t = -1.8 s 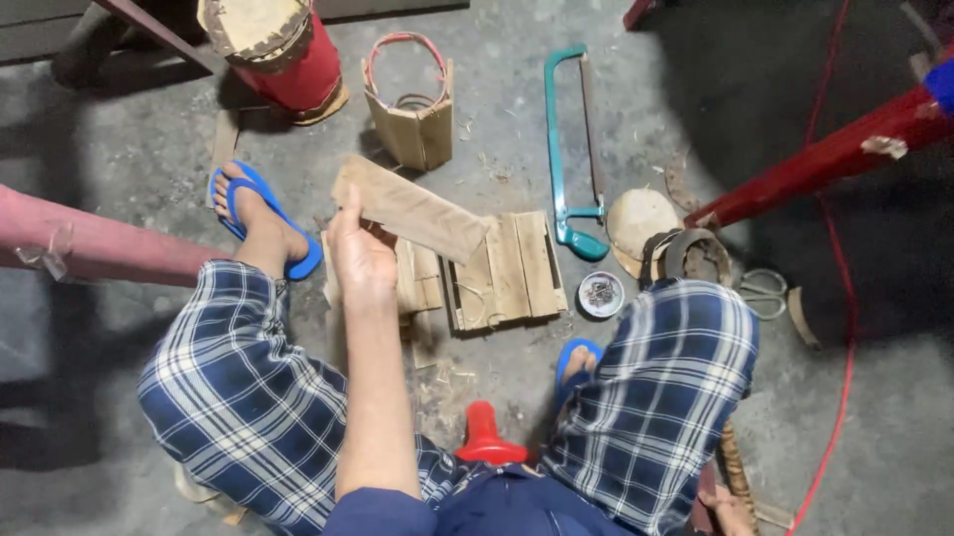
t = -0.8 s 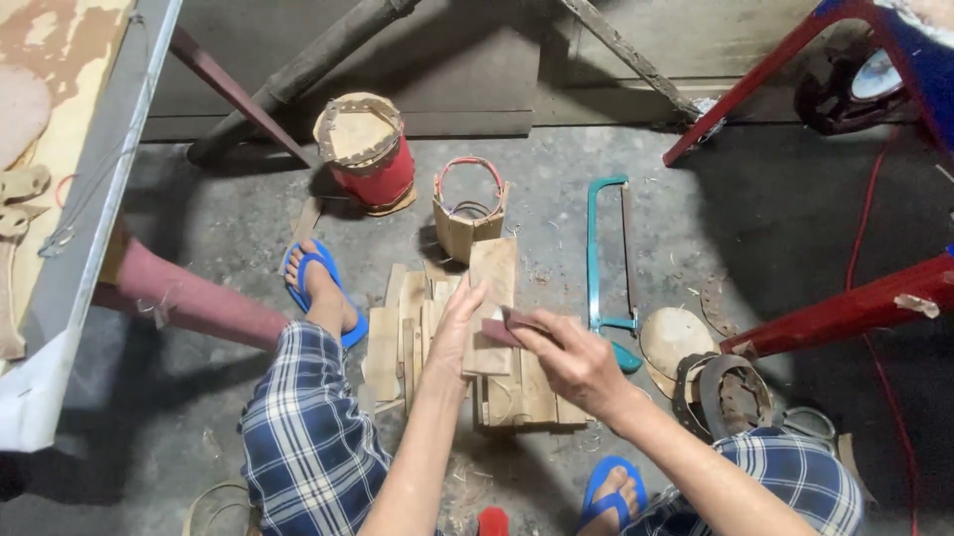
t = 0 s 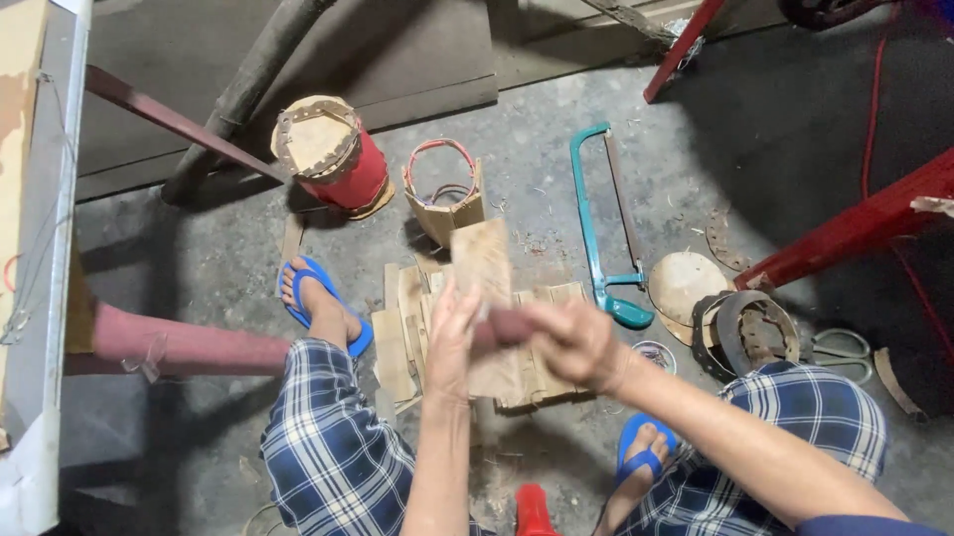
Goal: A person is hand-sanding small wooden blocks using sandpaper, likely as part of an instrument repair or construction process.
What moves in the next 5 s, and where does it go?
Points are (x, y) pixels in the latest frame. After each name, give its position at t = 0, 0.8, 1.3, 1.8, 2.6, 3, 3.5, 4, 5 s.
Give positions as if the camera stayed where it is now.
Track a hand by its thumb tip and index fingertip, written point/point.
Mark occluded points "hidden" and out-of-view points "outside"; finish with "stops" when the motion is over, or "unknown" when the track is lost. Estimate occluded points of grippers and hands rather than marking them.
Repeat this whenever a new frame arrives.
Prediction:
flat wooden slat: (486, 302) (491, 320) (507, 331) (506, 330) (506, 327) (511, 330) (473, 305) (476, 302) (495, 319)
folded maroon sandpaper: (504, 329) (503, 305) (520, 246) (518, 245) (508, 254) (513, 240) (484, 315) (480, 340) (481, 329)
left hand: (482, 277)/(458, 256) (485, 291)/(459, 255) (508, 304)/(486, 261) (495, 303)/(480, 265) (494, 297)/(476, 260) (497, 298)/(479, 265) (465, 287)/(448, 275) (467, 281)/(498, 280) (466, 320)/(503, 335)
right hand: (535, 312)/(511, 316) (539, 295)/(534, 300) (549, 259)/(534, 254) (557, 267)/(531, 254) (546, 271)/(523, 259) (554, 265)/(530, 252) (516, 315)/(500, 316) (519, 332)/(494, 331) (513, 350)/(506, 313)

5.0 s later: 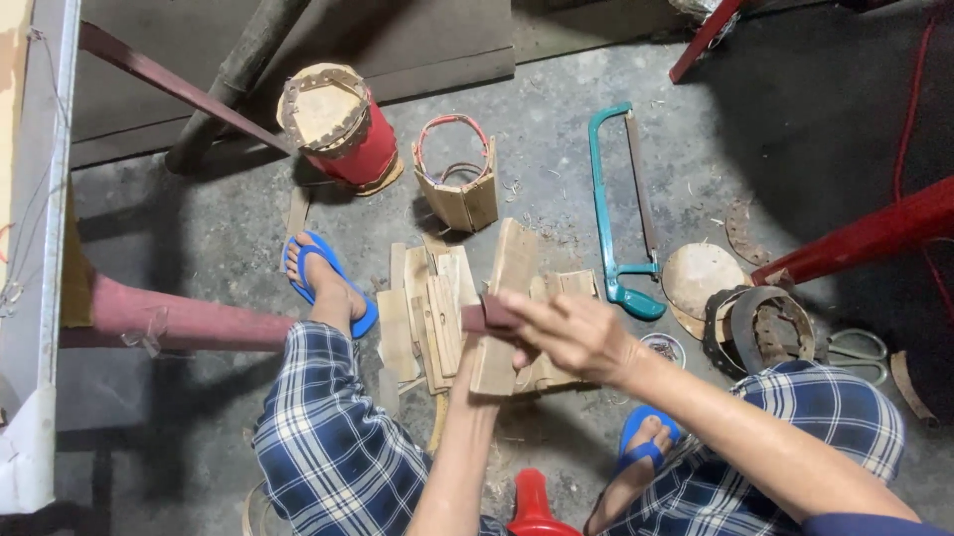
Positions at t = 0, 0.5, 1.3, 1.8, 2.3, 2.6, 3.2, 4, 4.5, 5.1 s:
flat wooden slat: (504, 305) (501, 306) (500, 307) (506, 308) (500, 307) (495, 304) (496, 301) (484, 301) (483, 285) (502, 293)
folded maroon sandpaper: (489, 316) (484, 319) (495, 298) (536, 205) (484, 301) (484, 315) (488, 303) (525, 242) (518, 278) (535, 285)
left hand: (474, 306)/(512, 322) (477, 274)/(515, 306) (482, 303)/(517, 320) (497, 297)/(528, 286) (510, 297)/(527, 296) (490, 294)/(510, 308) (479, 284)/(496, 273) (462, 279)/(437, 254) (463, 282)/(441, 268) (508, 285)/(469, 278)
right hand: (522, 340)/(516, 301) (528, 314)/(515, 306) (533, 295)/(510, 289) (573, 233)/(549, 216) (509, 321)/(501, 290) (510, 325)/(502, 302) (521, 316)/(504, 311) (552, 274)/(529, 242) (516, 294)/(515, 264) (516, 307)/(521, 264)

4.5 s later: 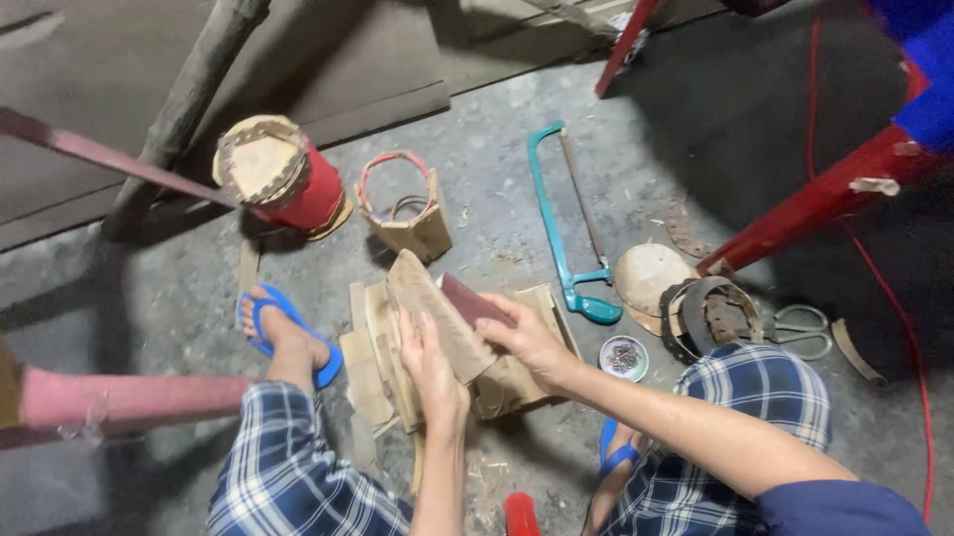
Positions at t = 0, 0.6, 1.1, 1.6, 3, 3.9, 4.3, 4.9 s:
flat wooden slat: (440, 317) (459, 322) (468, 316) (499, 318) (487, 325) stops
folded maroon sandpaper: (473, 305) (489, 311) (494, 305) (503, 229) (487, 256) (476, 259) (474, 270) (477, 252)
left hand: (418, 318)/(396, 306) (462, 314)/(426, 311) (459, 321)/(444, 321) (489, 320)/(506, 311) (459, 313)/(502, 309) (465, 315)/(503, 313) (469, 317)/(507, 312) (471, 318)/(511, 311)
right hand: (472, 322)/(468, 291) (472, 335)/(474, 291) (481, 331)/(482, 296) (539, 260)/(495, 236) (498, 290)/(494, 281) (496, 283)/(486, 268) (498, 278)/(484, 262) (493, 278)/(480, 259)

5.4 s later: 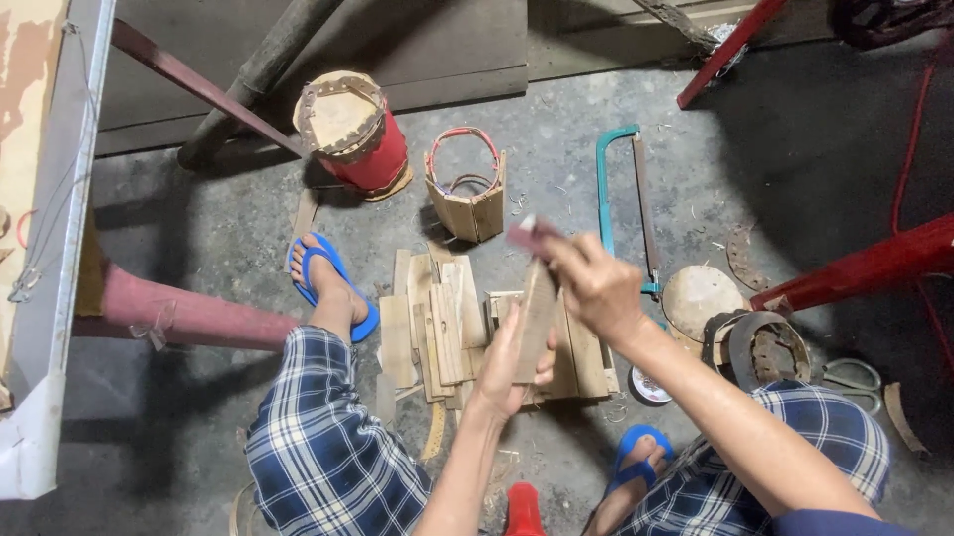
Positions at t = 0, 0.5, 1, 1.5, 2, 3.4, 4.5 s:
flat wooden slat: (537, 316) (520, 291) (470, 278) (468, 282) (476, 286) (488, 301) (488, 309)
folded maroon sandpaper: (534, 238) (572, 234) (546, 289) (533, 295) (534, 293) (534, 299) (508, 306)
left hand: (515, 303)/(555, 301) (521, 300)/(502, 275) (508, 292)/(494, 270) (509, 297)/(499, 270) (525, 300)/(512, 274) (521, 299)/(517, 294) (497, 294)/(506, 294)
right hand: (545, 267)/(542, 242) (586, 237)/(569, 214) (551, 287)/(542, 292) (537, 297)/(533, 293) (539, 296)/(529, 271) (542, 297)/(526, 280) (530, 311)/(513, 295)

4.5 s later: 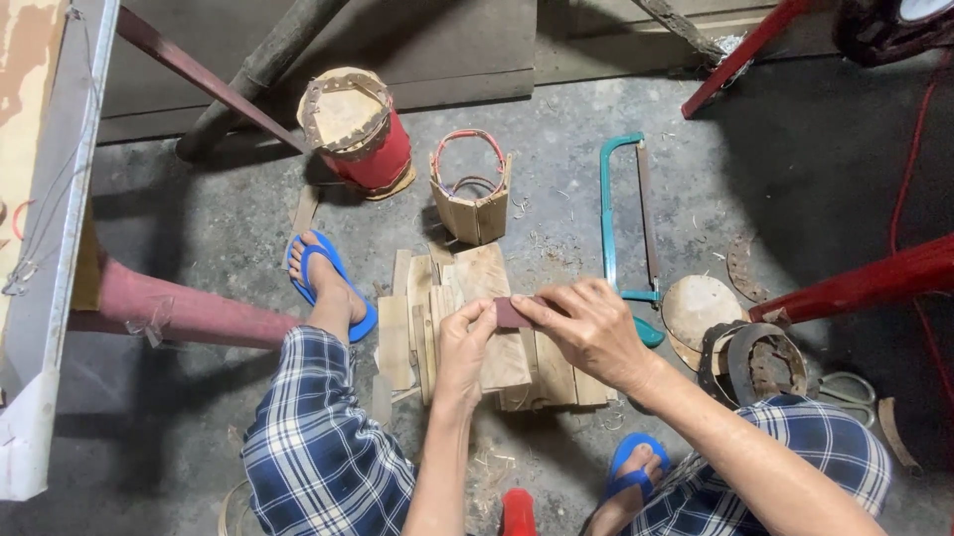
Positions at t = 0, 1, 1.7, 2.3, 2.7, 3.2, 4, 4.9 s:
flat wooden slat: (490, 316) (518, 333) (527, 337) (539, 337) (526, 336) (524, 338) (530, 336) (521, 343)
folded maroon sandpaper: (511, 313) (536, 270) (582, 234) (554, 258) (531, 297) (532, 292) (574, 234) (545, 266)
left hand: (500, 300)/(509, 300) (503, 306)/(491, 269) (511, 312)/(501, 272) (525, 317)/(531, 295) (524, 318)/(547, 311) (521, 320)/(535, 354) (506, 303)/(555, 344) (493, 304)/(562, 328)
right hand: (533, 318)/(517, 302) (576, 277)/(554, 253) (591, 260)/(570, 235) (582, 277)/(560, 254) (568, 293)/(540, 277) (567, 295)/(538, 278) (596, 261)/(580, 229) (569, 292)/(545, 270)

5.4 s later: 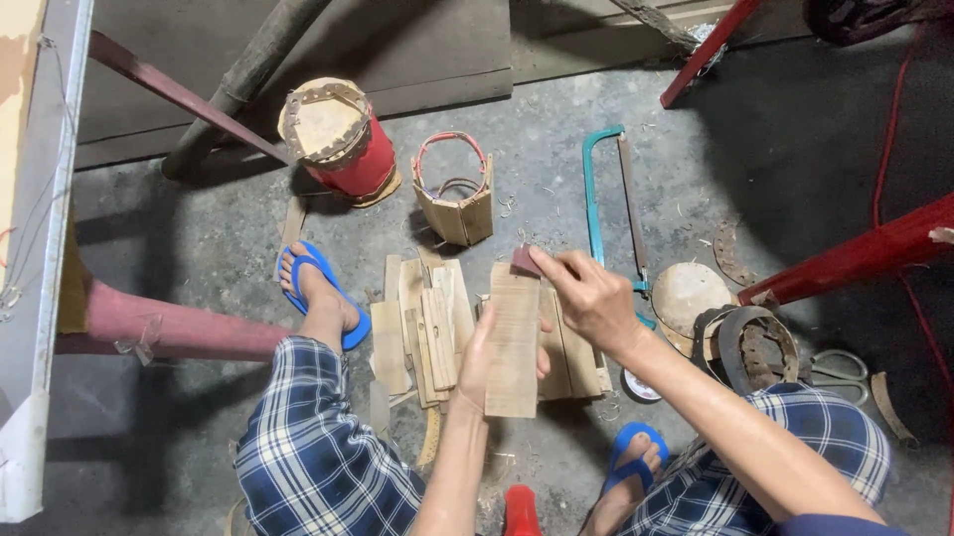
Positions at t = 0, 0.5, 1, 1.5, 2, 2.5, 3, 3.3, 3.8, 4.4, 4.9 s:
flat wooden slat: (513, 339) (510, 340) (508, 341) (514, 343) (505, 336) (505, 333) (505, 333) (509, 336) (531, 342) (526, 355) (526, 355)
folded maroon sandpaper: (526, 261) (530, 254) (532, 251) (537, 242) (518, 276) (512, 285) (512, 283) (522, 263) (518, 301) (520, 325) (520, 322)
left hand: (480, 298)/(550, 320) (479, 299)/(548, 322) (483, 300)/(534, 329) (481, 302)/(551, 347) (477, 294)/(547, 333) (475, 293)/(545, 330) (473, 291)/(544, 331) (483, 298)/(547, 331) (510, 312)/(509, 307) (290, 247)/(286, 252) (289, 244)/(282, 249)
right hand: (553, 282)/(528, 262) (549, 284)/(533, 259) (573, 275)/(532, 253) (567, 273)/(541, 245) (557, 280)/(529, 263) (545, 295)/(518, 278) (547, 288)/(520, 274) (558, 271)/(527, 257) (540, 325)/(518, 303) (550, 343)/(520, 308) (548, 344)/(519, 310)

